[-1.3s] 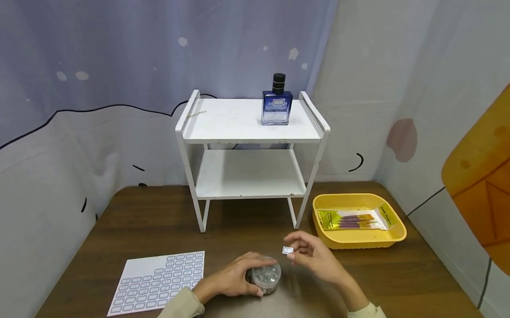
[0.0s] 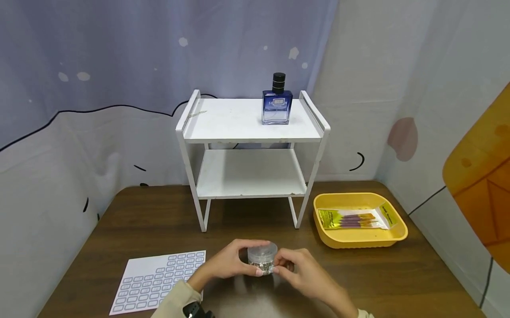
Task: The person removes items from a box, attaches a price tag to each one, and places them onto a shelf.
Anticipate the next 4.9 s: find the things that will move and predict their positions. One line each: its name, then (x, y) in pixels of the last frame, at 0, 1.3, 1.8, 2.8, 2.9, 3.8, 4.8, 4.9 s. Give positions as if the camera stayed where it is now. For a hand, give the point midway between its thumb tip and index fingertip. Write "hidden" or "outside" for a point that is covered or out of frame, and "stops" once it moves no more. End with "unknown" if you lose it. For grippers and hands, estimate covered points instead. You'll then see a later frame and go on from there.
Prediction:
right hand: (271, 267) (270, 257) stops

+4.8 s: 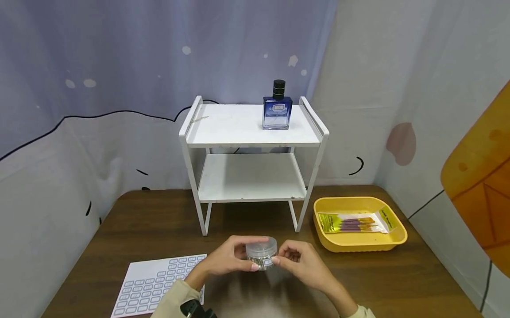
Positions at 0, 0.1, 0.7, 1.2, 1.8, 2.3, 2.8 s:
small clear round jar: (261, 253) (261, 253) (259, 250) (259, 248) (260, 235) (251, 195) (236, 152)
small blue-bordered price sticker: (268, 262) (267, 263) (266, 259) (266, 260) (265, 248) (255, 211) (239, 169)
left hand: (261, 251) (261, 251) (260, 249) (261, 248) (260, 236) (251, 199) (236, 156)
right hand: (273, 259) (272, 259) (274, 251) (313, 180) (317, 159) stops

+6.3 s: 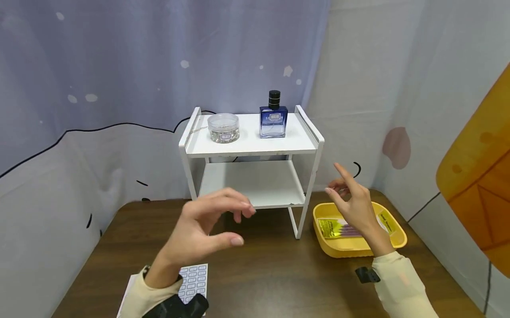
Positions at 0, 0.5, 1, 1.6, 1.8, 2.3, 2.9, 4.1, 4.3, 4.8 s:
packet of paintbrushes: (351, 228) (351, 228) (351, 228) (351, 228) (351, 228) (360, 226) (357, 226) (360, 228) (361, 225) (365, 216)
left hand: (247, 223) (312, 245) (325, 228) (341, 223) (341, 224) (340, 225) (335, 228) (338, 223) (341, 220) (345, 212)
right hand: (327, 177) (367, 203) (389, 223) (392, 228) (392, 229) stops

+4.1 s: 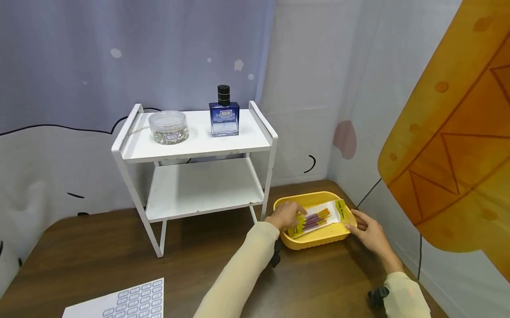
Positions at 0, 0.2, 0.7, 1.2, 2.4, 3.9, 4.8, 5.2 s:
packet of paintbrushes: (316, 219) (317, 217) (319, 208) (332, 191) (276, 264) (233, 297) stops
sheet of price stickers: (116, 310) (116, 310) (116, 310) (116, 310) (116, 310) (116, 310) outside outside
left hand: (297, 216) (299, 212) (303, 205) (312, 193) (249, 259) (206, 284) unknown
right hand: (344, 217) (345, 218) (345, 218) (344, 218) (345, 219) (345, 220) (323, 204) (272, 225)

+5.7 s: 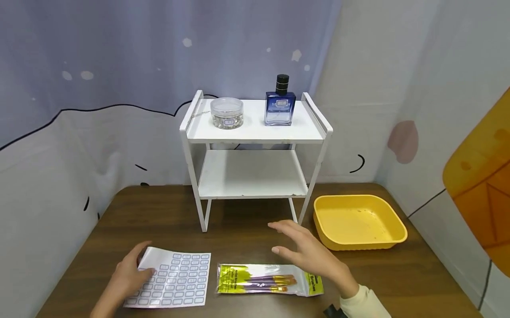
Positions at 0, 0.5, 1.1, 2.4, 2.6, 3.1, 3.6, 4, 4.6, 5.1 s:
sheet of price stickers: (171, 278) (183, 267) (207, 271) (237, 267) (243, 264) (250, 266) stops
small blue-bordered price sticker: (164, 267) (178, 254) (201, 254) (233, 251) (240, 249) (246, 251) (247, 251) (250, 248) (257, 252) (257, 250)
left hand: (152, 254) (165, 241) (187, 240) (201, 240) (209, 241) (219, 239) (227, 251) (230, 249) (236, 250) (238, 248)
right hand: (267, 236) (252, 244) (239, 254) (266, 248) (272, 246) (276, 248) (267, 246) (269, 247) (254, 248) (252, 249)

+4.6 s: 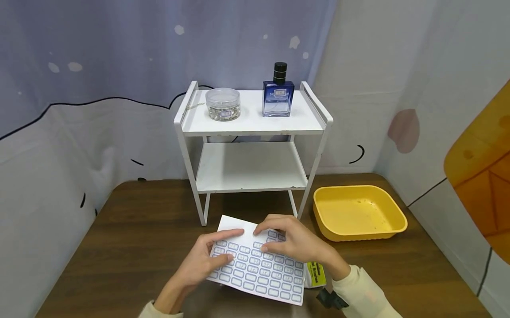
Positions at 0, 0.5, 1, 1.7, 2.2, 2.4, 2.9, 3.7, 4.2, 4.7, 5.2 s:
sheet of price stickers: (257, 261) (254, 260) (248, 256) (249, 257) (251, 259) (254, 261) (254, 264) (206, 252) (179, 251) (173, 265) (175, 265)
small blue-bordered price sticker: (257, 246) (257, 244) (256, 244) (259, 244) (263, 246) (265, 246) (270, 245) (275, 238) (279, 238) (280, 247) (278, 254)
left hand: (236, 244) (238, 242) (239, 241) (241, 240) (240, 242) (239, 242) (236, 242) (194, 236) (165, 238) (153, 255) (152, 250)
right hand: (254, 241) (252, 242) (250, 243) (255, 244) (260, 247) (262, 247) (266, 245) (271, 238) (273, 240) (274, 246) (272, 254)

